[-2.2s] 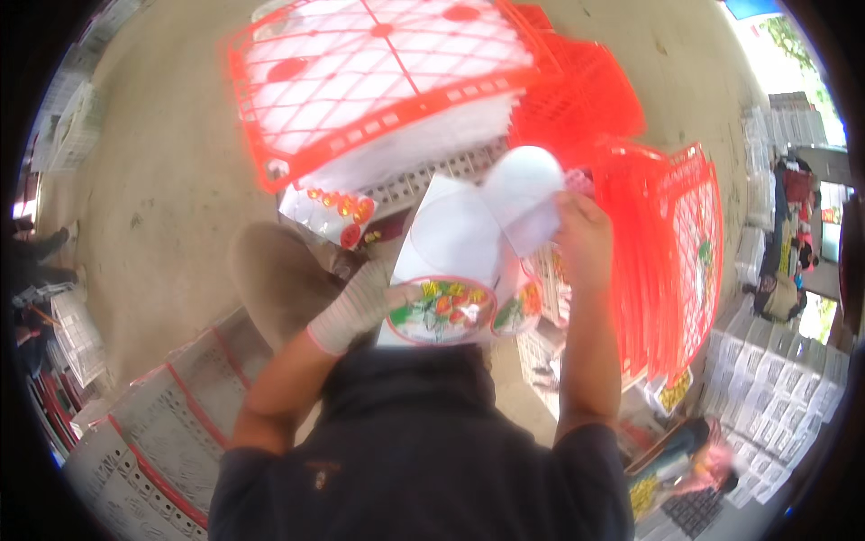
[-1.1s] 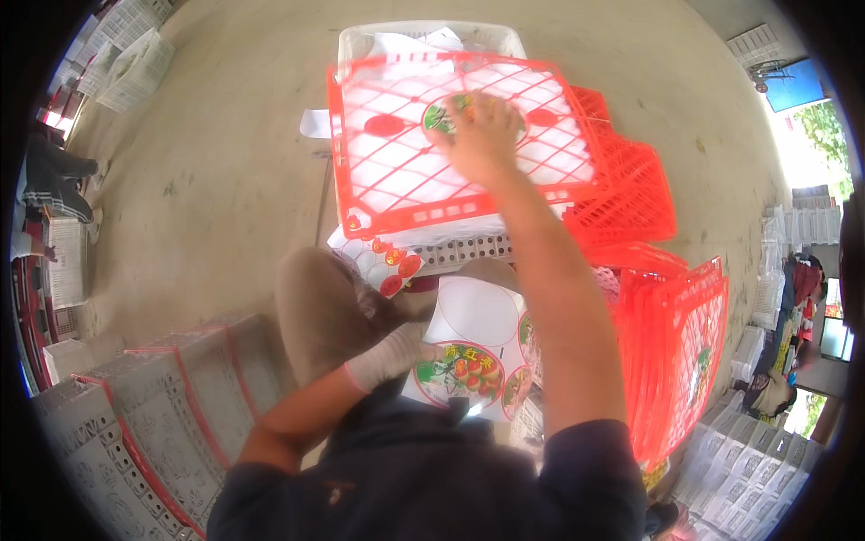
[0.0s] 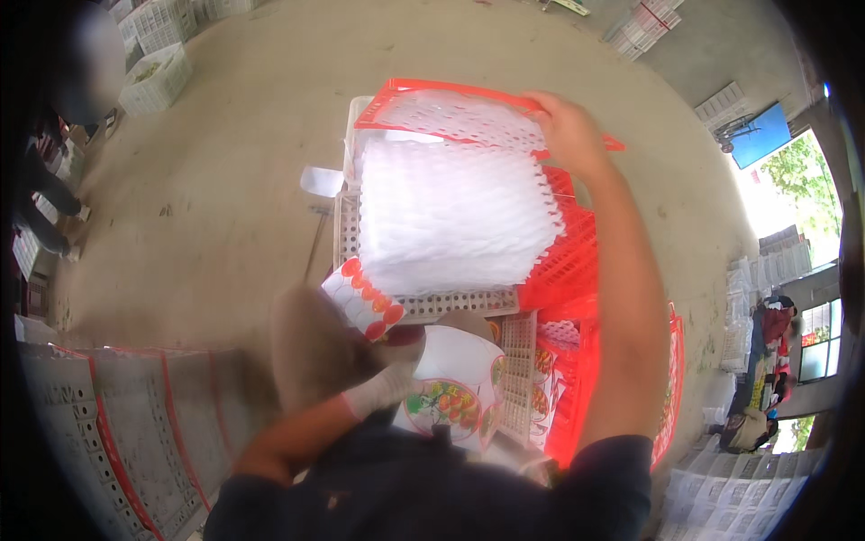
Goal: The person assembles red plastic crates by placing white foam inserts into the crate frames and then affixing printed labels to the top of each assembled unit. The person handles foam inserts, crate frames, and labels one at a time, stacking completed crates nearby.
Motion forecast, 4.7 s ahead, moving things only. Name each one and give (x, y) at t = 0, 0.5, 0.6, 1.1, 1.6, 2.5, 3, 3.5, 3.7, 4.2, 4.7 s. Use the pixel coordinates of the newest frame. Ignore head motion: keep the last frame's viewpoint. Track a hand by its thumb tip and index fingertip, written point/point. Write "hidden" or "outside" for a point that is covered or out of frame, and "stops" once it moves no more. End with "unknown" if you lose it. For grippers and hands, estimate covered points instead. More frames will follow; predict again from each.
red plastic lattice lid: (480, 114) (586, 113) (657, 173) (657, 391) (659, 381) stops
red plastic lattice lid: hidden hidden hidden (592, 263) (586, 257) (600, 219) (516, 186) (465, 190) (461, 194) stops
white foam mesh sheet: (466, 124) (575, 133) (644, 197) (655, 382) (657, 373) stops
large oval fruit label: (441, 407) (439, 407) (437, 407) (451, 409) (446, 408) (449, 408) (448, 408) (448, 409) (448, 408) (444, 382) (448, 370)
sheet of large fruit labels: (450, 383) (453, 386) (453, 388) (466, 388) (464, 388) (463, 384) (458, 386) (452, 396) (451, 396) (455, 358) (452, 352)
left hand: (433, 390)/(437, 370) (419, 388)/(426, 381) (420, 389)/(427, 382) (443, 386)/(449, 383) (433, 389)/(440, 384) (434, 388)/(440, 384) (437, 390)/(440, 386) (435, 392)/(440, 383) (433, 390)/(437, 380) (430, 362)/(437, 356) (423, 385)/(428, 382)
right hand: (539, 113)/(527, 96) (655, 152)/(642, 123) (710, 231)/(710, 201) (622, 437)/(641, 417) (548, 298)/(554, 279) (593, 246)/(592, 225) (479, 259)/(475, 230) (404, 253)/(400, 237) (399, 254)/(395, 239) (490, 320)/(503, 299) (475, 347)/(486, 326)

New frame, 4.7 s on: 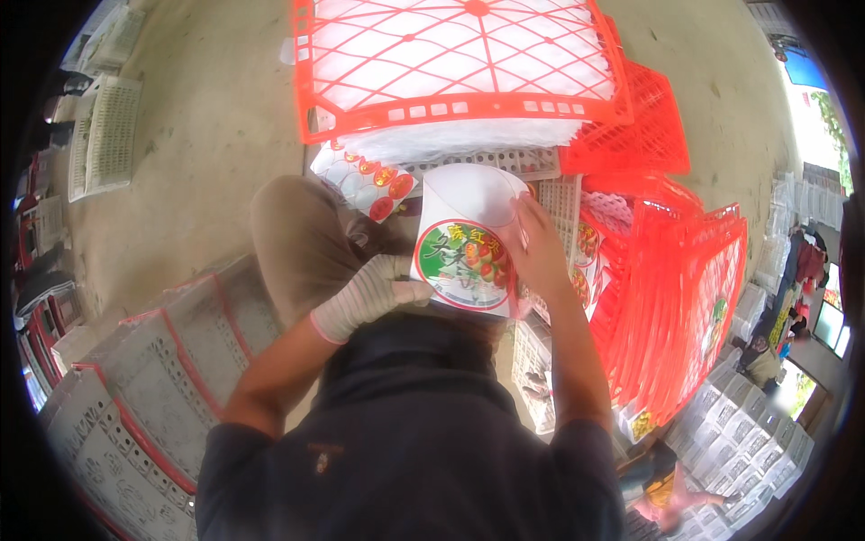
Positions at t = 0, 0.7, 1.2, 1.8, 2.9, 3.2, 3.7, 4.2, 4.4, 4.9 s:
large oval fruit label: (465, 265) (523, 240) hidden hidden (627, 29) (462, 9) (458, 5) (463, 11) stops
sheet of large fruit labels: (470, 241) (502, 221) (528, 242) (539, 250) (490, 247) (482, 241) (485, 239) (472, 238) (471, 235) (483, 215)
sheet of small red stickers: (364, 181) (364, 181) (364, 181) (364, 181) (364, 181) (364, 181) (364, 181) (364, 181) (363, 176) (356, 216)
left hand: (431, 291)/(440, 282) (505, 287)/(497, 277) (544, 291)/(525, 283) (537, 282)/(533, 277) (429, 291)/(426, 291) (431, 293)/(428, 296) (428, 279)/(426, 278) (406, 229)/(404, 233) (375, 198)/(376, 209) (342, 244)/(347, 241)
right hand: (502, 231)/(516, 202) (528, 282)/(531, 267) (568, 279)/(569, 267) (566, 277)/(564, 269) (681, 23)/(682, 28) (437, 33)/(445, 37) (434, 10)/outside (482, 245)/(500, 211) (478, 239)/(496, 203) (460, 265)/(475, 217)

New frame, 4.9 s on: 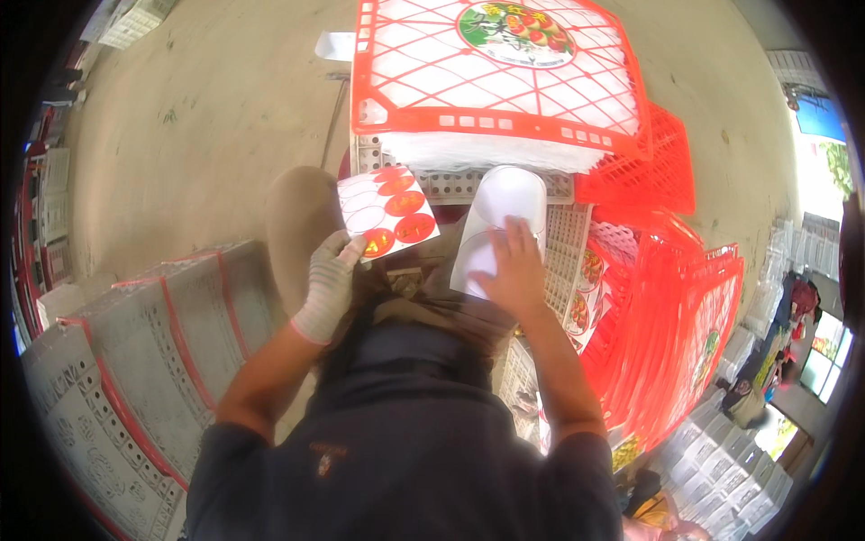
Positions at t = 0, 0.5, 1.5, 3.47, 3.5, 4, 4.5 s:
sheet of large fruit labels: (500, 230) (508, 232) (483, 234) stops
sheet of small red stickers: (387, 211) (371, 216) (462, 211) (422, 244) (426, 247) (451, 224) (415, 234)
small red oval sticker: (377, 243) (353, 246) (435, 243) (582, 63) (581, 62) (600, 58) (600, 58)
small red oval sticker: hidden hidden hidden hidden hidden (463, 171) (447, 179)
left hand: (362, 238)/(366, 236) (339, 241)/(342, 234) (411, 245)/(429, 226) (378, 296)/(383, 300) (382, 297)/(386, 300) (422, 335)/(434, 320) (412, 256)/(422, 203)
right hand: (471, 275)/(492, 231) (510, 288)/(505, 264) (509, 203)/(502, 190) (588, 71)/(586, 60) (584, 76)/(581, 62) (491, 188)/(467, 200) (476, 191)/(473, 175)

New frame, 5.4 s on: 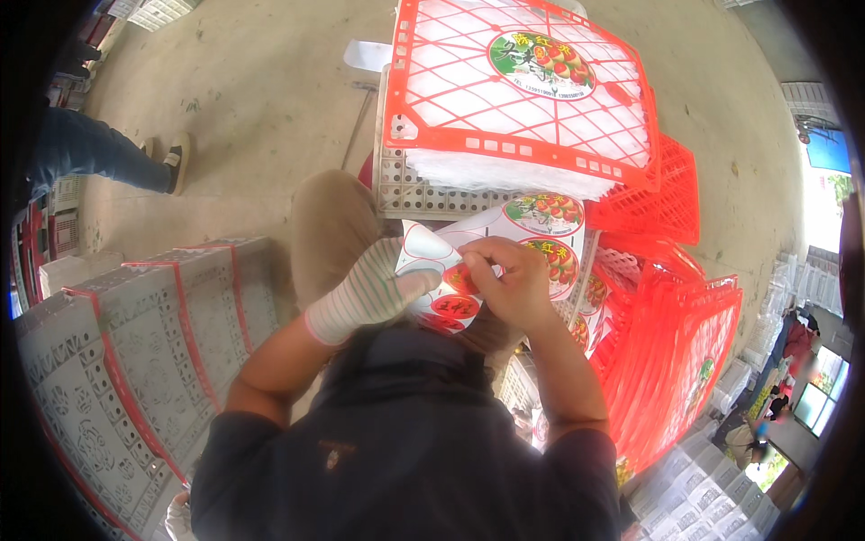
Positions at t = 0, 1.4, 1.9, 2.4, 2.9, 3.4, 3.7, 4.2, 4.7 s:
red plastic lattice lid: (527, 81) (527, 81) (532, 73) outside (774, 335) (704, 371) stops
red plastic lattice lid: hidden hidden hidden hidden (668, 195) (668, 195) (661, 187) (668, 177) (690, 94)
white foam mesh sheet: (519, 97) (519, 97) (522, 86) outside (773, 331) (704, 358) stops
large oval fruit label: (542, 65) (542, 65) (542, 65) (712, 203) (785, 338) (713, 377) stops
sheet of small red stickers: (439, 277) (347, 270) (348, 261) (349, 254) (330, 253) (326, 249) (333, 248) (331, 244) (344, 254)
small red oval sticker: (459, 260) (449, 77) (462, 56) hidden hidden hidden hidden hidden hidden
small red oval sticker: hidden (365, 253) (361, 241) (361, 238) (338, 239) (336, 235) (341, 234) (341, 231) (357, 238)
small red oval sticker: hidden (366, 284) (362, 271) (363, 265) (333, 268) (325, 261) (334, 259) (333, 255) (351, 265)
left hand: (435, 276)/(449, 260) (332, 261)/(344, 231) (329, 250)/(347, 215) (323, 242)/(338, 213) (312, 243)/(324, 227) (310, 236)/(320, 223) (315, 237)/(330, 217) (315, 235)/(324, 217) (326, 235)/(340, 218)
right hand: (467, 258)/(462, 249) (404, 110)/(434, 64) (547, 173)/(543, 121) (692, 26)/(684, 7) (741, 415)/(756, 407) (667, 339)/(675, 328) (610, 214)/(614, 198) (630, 200)/(636, 183) (651, 152)/(654, 111)

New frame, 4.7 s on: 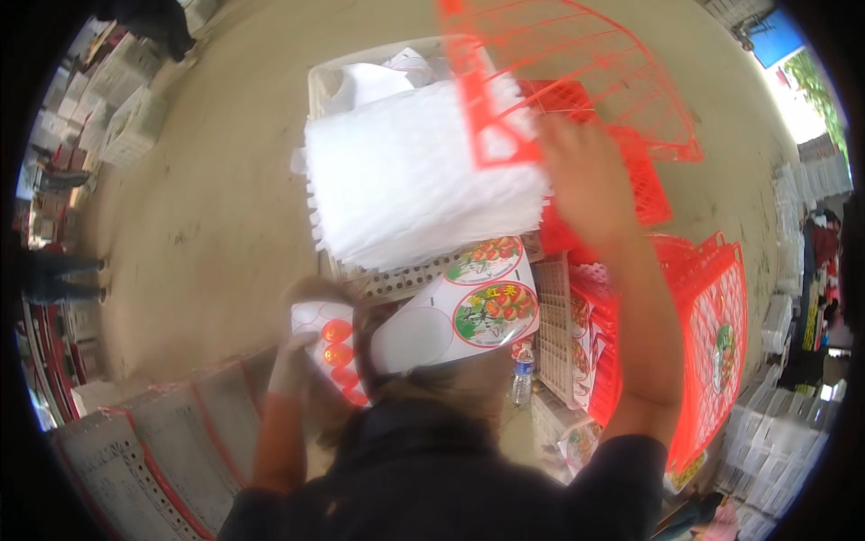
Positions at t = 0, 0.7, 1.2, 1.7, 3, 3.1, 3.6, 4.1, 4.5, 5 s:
red plastic lattice lid: (568, 81) (437, 142) stops
sheet of small red stickers: (330, 348) (330, 348) (299, 323) (307, 346) (316, 336) (320, 337) (321, 329) (331, 307) (318, 322) (294, 337)
small red oval sticker: (337, 331) (341, 334) (345, 312) (353, 309) (517, 118) stops
small red oval sticker: (338, 356) (341, 358) (340, 347) (352, 344) (357, 356) (360, 357) (368, 344) (368, 290) (362, 318) (360, 298)
left hand: (308, 336)/(320, 317) (315, 336)/(323, 311) (306, 319)/(310, 289) (341, 350)/(349, 306) (351, 365)/(355, 318) (353, 365)/(357, 318) (353, 353)/(353, 293) (350, 333)/(360, 291) (356, 346)/(368, 314) (334, 362)/(346, 310)
right hand: (550, 164)/(535, 122) (376, 239)/(362, 205) (359, 289)/(369, 256) (365, 334)/(357, 311) (516, 127)/(519, 125) (497, 137)/(505, 122) (502, 139)/(509, 133) (403, 288)/(404, 277) (379, 327)/(376, 313) (376, 277)/(381, 284)

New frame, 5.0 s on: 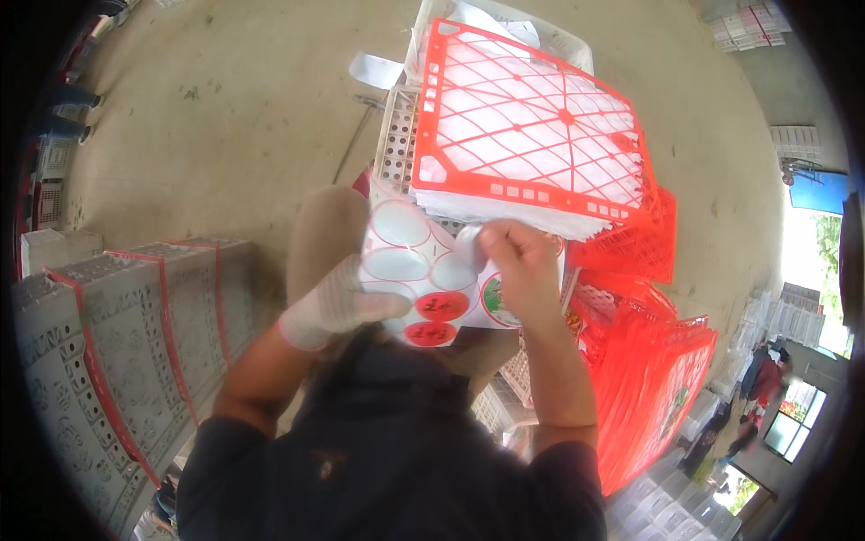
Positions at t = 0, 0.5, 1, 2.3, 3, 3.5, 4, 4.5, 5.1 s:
sheet of large fruit labels: (497, 295) (497, 295) (497, 295) (498, 313) (551, 340) (523, 344) (483, 313) (464, 295) (463, 280)
sheet of small red stickers: (416, 270) (353, 265) (348, 225) (387, 206) (420, 227) hidden hidden hidden hidden
small red oval sticker: (470, 246) (476, 99) (488, 92) stops
left hand: (409, 304)/(432, 249) (347, 293)/(361, 230) (346, 238)/(342, 200) (390, 231)/(369, 225) (436, 347)/(427, 322) (513, 362)/(523, 343) (496, 364)/(506, 357) (488, 355)/(495, 352) (479, 355)/(495, 338)
right hand: (485, 230)/(477, 237) (475, 108)/(480, 99) (470, 177)/(484, 149) (540, 334)/(549, 333) (609, 383)/(619, 381) (602, 378)/(620, 365) (512, 374)/(524, 364) (508, 361)/(516, 359) (508, 357)/(509, 345)

